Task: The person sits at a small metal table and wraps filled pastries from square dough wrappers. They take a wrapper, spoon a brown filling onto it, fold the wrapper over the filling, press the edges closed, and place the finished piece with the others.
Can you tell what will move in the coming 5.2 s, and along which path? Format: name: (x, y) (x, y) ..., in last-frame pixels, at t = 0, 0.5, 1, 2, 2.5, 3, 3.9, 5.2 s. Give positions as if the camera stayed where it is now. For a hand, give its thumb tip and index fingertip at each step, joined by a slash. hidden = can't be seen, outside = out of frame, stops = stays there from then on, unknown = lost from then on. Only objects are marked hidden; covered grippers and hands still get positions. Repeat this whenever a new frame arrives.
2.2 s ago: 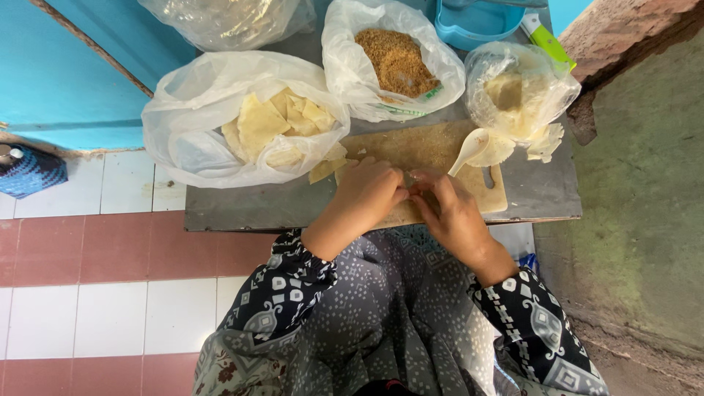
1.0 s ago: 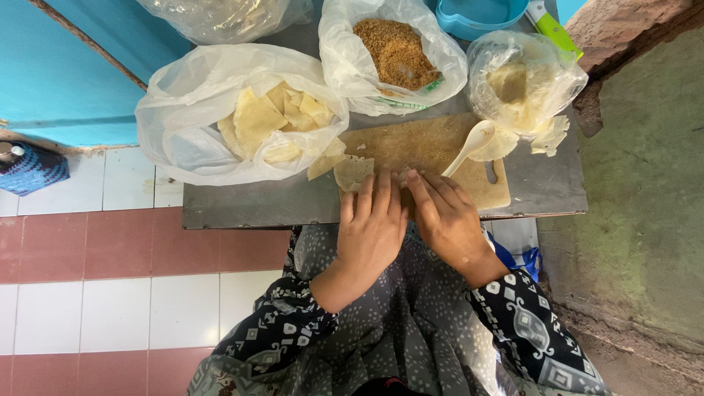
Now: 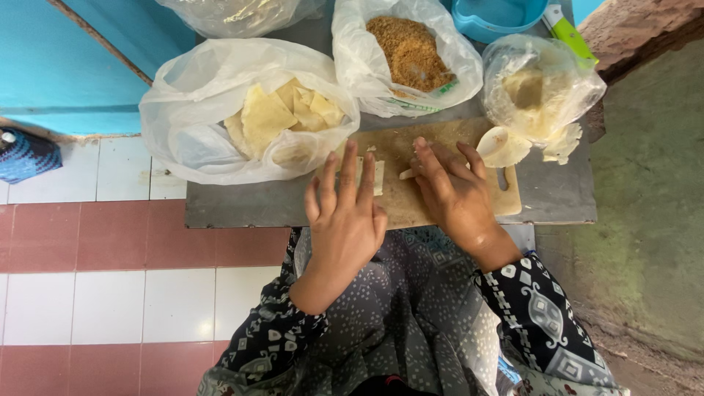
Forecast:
pale dough wrapper: (411, 173) (393, 125) hidden hidden hidden hidden hidden hidden
pale dough wrapper: hidden hidden hidden (309, 89) (412, 99) (426, 187) (421, 200) (421, 200)
left hand: (374, 203)/(367, 159) (341, 203)/(331, 162) (264, 135)/(260, 122) (283, 131)/(278, 116) (280, 123)/(254, 102) (409, 207)/(405, 187) (397, 208)/(402, 199) (389, 228)/(398, 215)
right hand: (419, 178)/(421, 138) (403, 128)/(418, 81) outside (336, 83)/(357, 29) (434, 98)/(455, 39) (461, 205)/(449, 171) (535, 110)/(516, 98) (464, 177)/(465, 138)

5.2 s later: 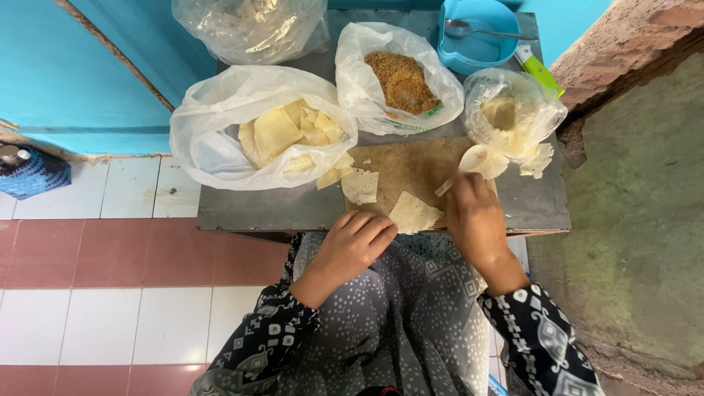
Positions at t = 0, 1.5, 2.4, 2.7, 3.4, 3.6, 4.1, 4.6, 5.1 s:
white plastic soup spoon: (465, 168) (425, 101) (415, 227) (420, 223) (458, 173) stops
pale dough wrapper: (414, 213) (414, 213) (405, 212) (406, 213) (408, 213) (405, 211) (400, 214) (404, 213) (402, 208)
left hand: (384, 239)/(392, 227) (384, 219)/(378, 201) (383, 212)/(376, 190) (388, 214)/(382, 192) (391, 220)/(392, 202) (393, 222)/(393, 204) (392, 226)/(386, 206) (393, 231)/(395, 219) (395, 222)/(395, 215)
right hand: (453, 193)/(453, 157) (454, 106)/(483, 81) (435, 272)/(425, 248) (446, 270)/(439, 253) (428, 228)/(424, 201) (422, 225)/(414, 195) (407, 221)/(410, 183) (408, 243)/(409, 212) (406, 219)/(430, 188)

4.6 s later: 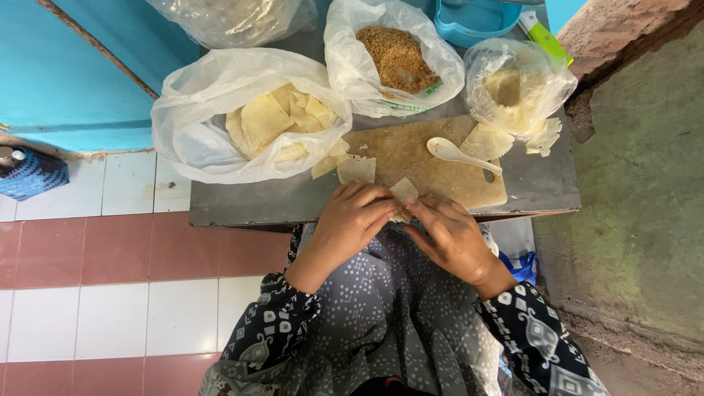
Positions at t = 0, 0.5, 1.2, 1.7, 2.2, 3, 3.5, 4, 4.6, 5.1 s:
pale dough wrapper: (404, 199) (402, 193) (402, 193) (401, 192) (404, 190) (409, 183) (367, 170) outside hidden hidden
pale dough wrapper: hidden hidden hidden hidden hidden hidden hidden (293, 131) (309, 111) (430, 140)
left hand: (393, 217)/(395, 205) (396, 208)/(395, 201) (395, 197)/(387, 194) (392, 207)/(388, 197) (394, 195)/(388, 189) (396, 200)/(392, 160) (259, 179)/(239, 141) (279, 130)/(274, 125) (302, 128)/(295, 129) (255, 113)/(248, 109)
right hand: (410, 229)/(410, 198) (407, 204)/(431, 171) (408, 200)/(428, 163) (404, 206)/(410, 184) (405, 205)/(413, 175) (413, 193)/(428, 157) (378, 177)/(381, 139) outside (321, 122)/(335, 87) (434, 187)/(423, 157)

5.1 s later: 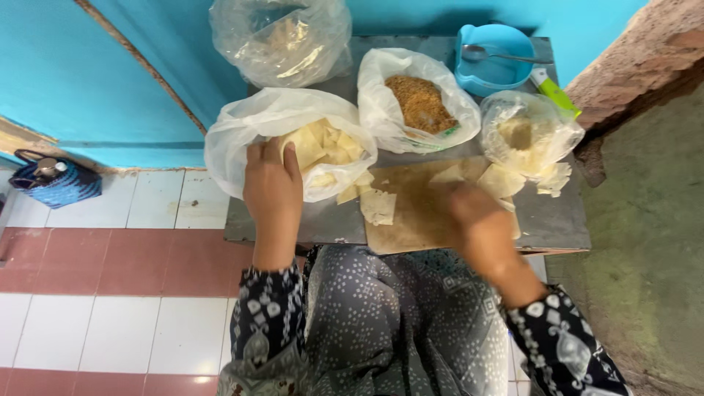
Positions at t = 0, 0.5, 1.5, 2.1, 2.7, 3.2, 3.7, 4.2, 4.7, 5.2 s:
white plastic soup spoon: (474, 192) (474, 192) (474, 192) (474, 192) (473, 189) (442, 119) (437, 117) (438, 118) (450, 186) (437, 223)
pale dough wrapper: (448, 177) (418, 211) (423, 229) (417, 234) (424, 224) (424, 224) (424, 224) (424, 224) (418, 221) (413, 218)
left hand: (290, 144)/(284, 140) (397, 209)/(392, 197) (407, 228)/(398, 211) (408, 233)/(400, 230) (415, 223)/(410, 221) (403, 220)/(403, 215) (403, 222)/(399, 222) (400, 224)/(399, 220) (397, 224)/(393, 216) (393, 224)/(392, 215)
right hand: (450, 220)/(440, 192) (495, 193)/(489, 162) (455, 233)/(433, 211) (456, 246)/(421, 214) (490, 203)/(500, 169) (462, 134)/(462, 87) (457, 123)/(472, 77) (454, 121)/(473, 78) (474, 200)/(505, 163) (457, 238)/(463, 205)

